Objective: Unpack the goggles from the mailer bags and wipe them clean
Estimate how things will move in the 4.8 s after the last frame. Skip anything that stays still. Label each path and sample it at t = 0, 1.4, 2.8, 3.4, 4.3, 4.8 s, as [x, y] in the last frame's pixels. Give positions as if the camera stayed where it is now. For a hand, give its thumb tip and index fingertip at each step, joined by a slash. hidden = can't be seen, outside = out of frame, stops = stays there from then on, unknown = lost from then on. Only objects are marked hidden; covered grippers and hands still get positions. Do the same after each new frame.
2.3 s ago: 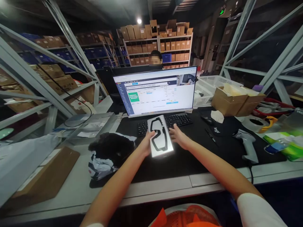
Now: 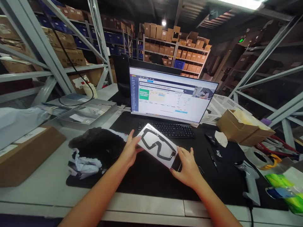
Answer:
silver box sleeve with goggles picture: [157, 146] [147, 141] hidden [96, 139] [110, 135] [110, 135]
inner box tray: [176, 163] [169, 157] [191, 174] [181, 165] [182, 157] [172, 157]
black zippered goggles case: hidden hidden [192, 170] [182, 162] [182, 152] [171, 148]
left hand: [143, 136]/[134, 130] [128, 130]/[117, 121] unknown
right hand: [173, 167]/[175, 146] [167, 164]/[175, 144] [201, 183]/[206, 161] [191, 174]/[195, 152] [182, 170]/[193, 143] [184, 169]/[187, 149]

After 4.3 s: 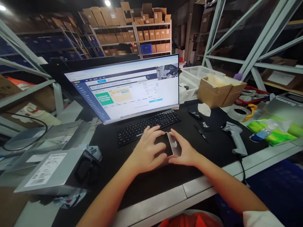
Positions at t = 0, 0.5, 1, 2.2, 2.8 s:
inner box tray: [168, 148] [156, 153] [153, 147] [150, 141] [151, 143]
black zippered goggles case: [162, 145] [149, 148] [96, 191] [159, 168] [159, 168]
left hand: [165, 154]/[163, 151] [145, 161]/[147, 137] [88, 211]/[105, 154] [154, 145]/[161, 142] [150, 156]/[148, 153]
right hand: [169, 162]/[172, 130] [171, 160]/[168, 139] [169, 153]/[169, 141] [172, 145]/[173, 140] [171, 146]/[175, 146]

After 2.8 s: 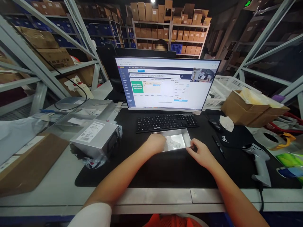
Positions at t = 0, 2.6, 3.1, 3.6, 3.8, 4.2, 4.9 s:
small white wipe packet: [174, 144] hidden [91, 95] [89, 115] [150, 142] [156, 143] [140, 142]
right hand: [187, 147]/[192, 149] [184, 146]/[182, 139] [185, 148]/[182, 138] [188, 146]/[187, 134] [188, 147]/[187, 149] [186, 150]/[183, 147] [190, 152]/[186, 147]

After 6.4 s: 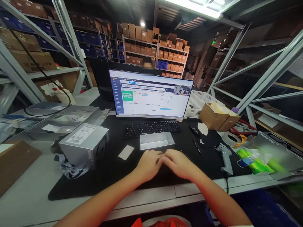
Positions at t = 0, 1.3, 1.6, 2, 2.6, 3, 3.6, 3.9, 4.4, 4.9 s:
black zippered goggles case: [160, 166] [152, 169] [154, 167] [157, 168] [159, 154] [160, 154] [161, 135] [158, 136] [158, 136] [162, 136]
small white wipe packet: [126, 152] [126, 152] [126, 152] [126, 152] [126, 152] [126, 152] [127, 152] [127, 152] [129, 144] [157, 135]
grey drawstring pouch: hidden [146, 167] [171, 153] [216, 141] [203, 153] [204, 163] stops
left hand: [163, 158]/[166, 158] [143, 171]/[141, 157] [148, 179]/[143, 161] [148, 183]/[145, 166] [140, 159]/[140, 162] [150, 163]/[142, 172] [154, 131]/[149, 135] [130, 142]/[129, 138] [129, 145]/[128, 137] [159, 134]/[162, 132]
right hand: [160, 159]/[163, 166] [152, 163]/[154, 166] [177, 146]/[174, 149] [209, 138]/[200, 142] [206, 148]/[206, 150] [178, 159]/[175, 154] [178, 141]/[176, 138] [174, 145]/[173, 137] [176, 144]/[174, 137] [178, 143]/[176, 137]

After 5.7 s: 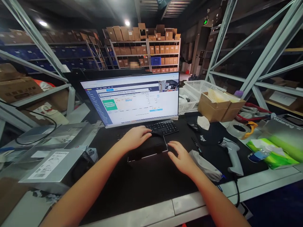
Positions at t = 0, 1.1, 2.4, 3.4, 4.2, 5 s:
black zippered goggles case: [148, 145] [151, 143] hidden [130, 143] stops
grey drawstring pouch: [206, 166] [201, 165] [134, 149] [141, 175] [138, 150] [136, 150]
left hand: [151, 134]/[153, 134] [143, 159]/[141, 148] [134, 139]/[142, 133] [132, 159]/[130, 164] [130, 152]/[136, 147] [132, 156]/[131, 155]
right hand: [171, 153]/[167, 145] [204, 167]/[204, 160] [144, 146]/[139, 139] [148, 152]/[158, 156] [146, 152]/[152, 157] [147, 144]/[148, 148]

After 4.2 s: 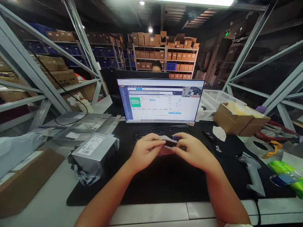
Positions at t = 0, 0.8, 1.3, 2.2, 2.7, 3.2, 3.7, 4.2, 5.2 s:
grey drawstring pouch: [167, 145] [166, 144] [171, 135] [167, 132] [160, 138] [163, 139] [169, 141] [169, 141] hidden
clear safety goggles: hidden hidden hidden [189, 128] [190, 127] [179, 142] [174, 140] [170, 144] [171, 144]
left hand: [161, 145]/[167, 142] [163, 149]/[168, 147] [165, 145]/[161, 125] [155, 139]/[157, 128] [154, 141]/[156, 140] unknown
right hand: [173, 148]/[177, 154] [175, 141]/[174, 145] [181, 137]/[182, 134] [195, 125]/[192, 129] [217, 125]/[212, 125] [197, 132]/[194, 133] [185, 136]/[185, 140] [183, 136]/[180, 136] unknown

